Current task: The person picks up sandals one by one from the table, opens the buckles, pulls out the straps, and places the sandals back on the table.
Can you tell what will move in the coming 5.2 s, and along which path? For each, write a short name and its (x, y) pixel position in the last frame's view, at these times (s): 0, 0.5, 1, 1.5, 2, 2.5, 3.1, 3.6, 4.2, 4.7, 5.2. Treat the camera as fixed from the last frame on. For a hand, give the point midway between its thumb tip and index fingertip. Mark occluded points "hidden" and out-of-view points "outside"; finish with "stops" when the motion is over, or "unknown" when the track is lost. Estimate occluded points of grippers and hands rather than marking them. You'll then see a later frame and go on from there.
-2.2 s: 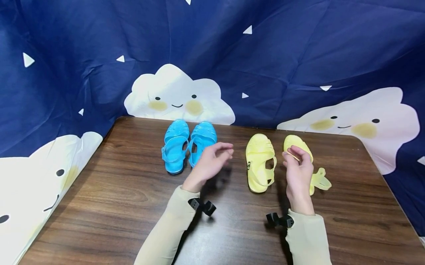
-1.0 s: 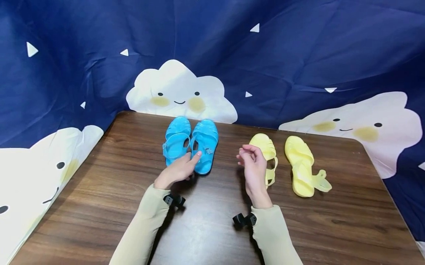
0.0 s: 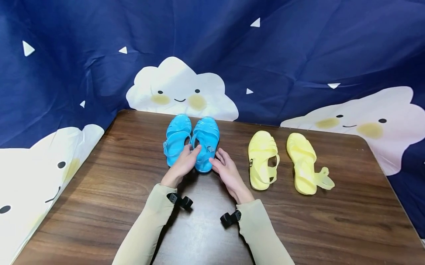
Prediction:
blue jelly sandal: (205, 144) (205, 144) (209, 148) (212, 152) (214, 158) (215, 164) (212, 174) (211, 182) (211, 183) (211, 179) (212, 179)
left hand: (200, 144) (202, 147) (205, 148) (209, 152) (211, 155) (212, 157) (209, 167) (207, 177) (208, 174) (223, 197) (224, 199)
right hand: (219, 153) (220, 153) (224, 154) (227, 156) (226, 163) (225, 170) (225, 179) (225, 189) (225, 193) stops

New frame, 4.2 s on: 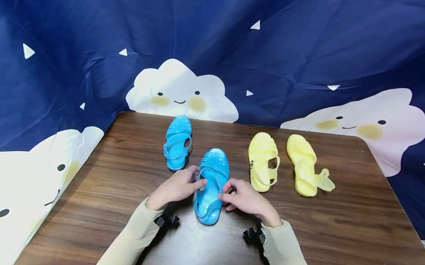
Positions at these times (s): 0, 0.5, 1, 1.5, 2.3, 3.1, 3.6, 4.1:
left hand: (208, 176) (223, 199) (225, 201) (225, 201) (224, 202) (223, 201) stops

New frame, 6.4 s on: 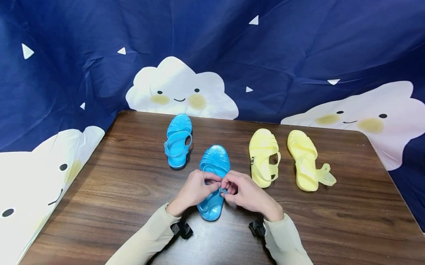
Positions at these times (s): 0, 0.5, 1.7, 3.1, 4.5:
left hand: (226, 182) (225, 181) (223, 178) (217, 172) (220, 187)

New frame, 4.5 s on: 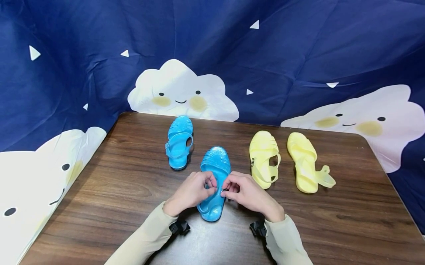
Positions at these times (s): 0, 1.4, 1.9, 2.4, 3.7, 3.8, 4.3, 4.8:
blue jelly sandal: (214, 183) (213, 184) (214, 184) (214, 184) (214, 182) (214, 180) (215, 171) (218, 169)
left hand: (220, 188) (210, 173) (212, 177) (215, 179) (215, 176) (215, 175) (216, 165) (216, 164)
right hand: (227, 193) (229, 184) (228, 186) (224, 190) (226, 185) (226, 184) (228, 174) (230, 171)

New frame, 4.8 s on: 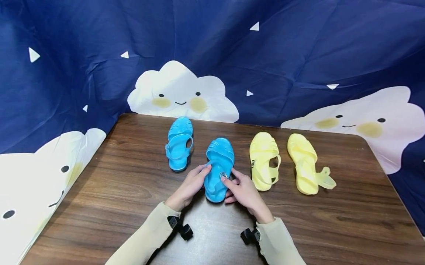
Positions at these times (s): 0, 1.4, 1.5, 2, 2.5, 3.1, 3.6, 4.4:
blue jelly sandal: (218, 170) (221, 157) stops
left hand: (216, 165) (215, 164) (215, 164) (216, 164) (216, 164) (215, 164) (214, 165) (187, 144)
right hand: (230, 173) (231, 173) (231, 173) (230, 172) (231, 172) (230, 172) (230, 172) (233, 164)

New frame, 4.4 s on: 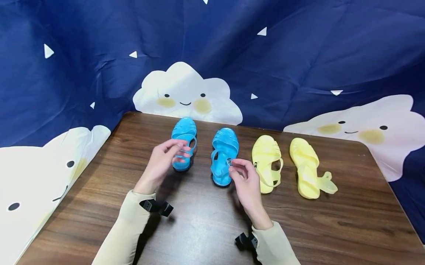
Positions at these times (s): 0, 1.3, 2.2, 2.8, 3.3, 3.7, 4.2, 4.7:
blue jelly sandal: (184, 144) (183, 144) (183, 144) (183, 139) (197, 139) (213, 146) (233, 164) (240, 186)
left hand: (191, 143) (178, 144) (177, 147) (177, 146) (185, 150) (198, 158) (218, 175) (228, 185)
right hand: (236, 165) (197, 150) (193, 152) (199, 147) (214, 146) (225, 153) (239, 170) (248, 193)

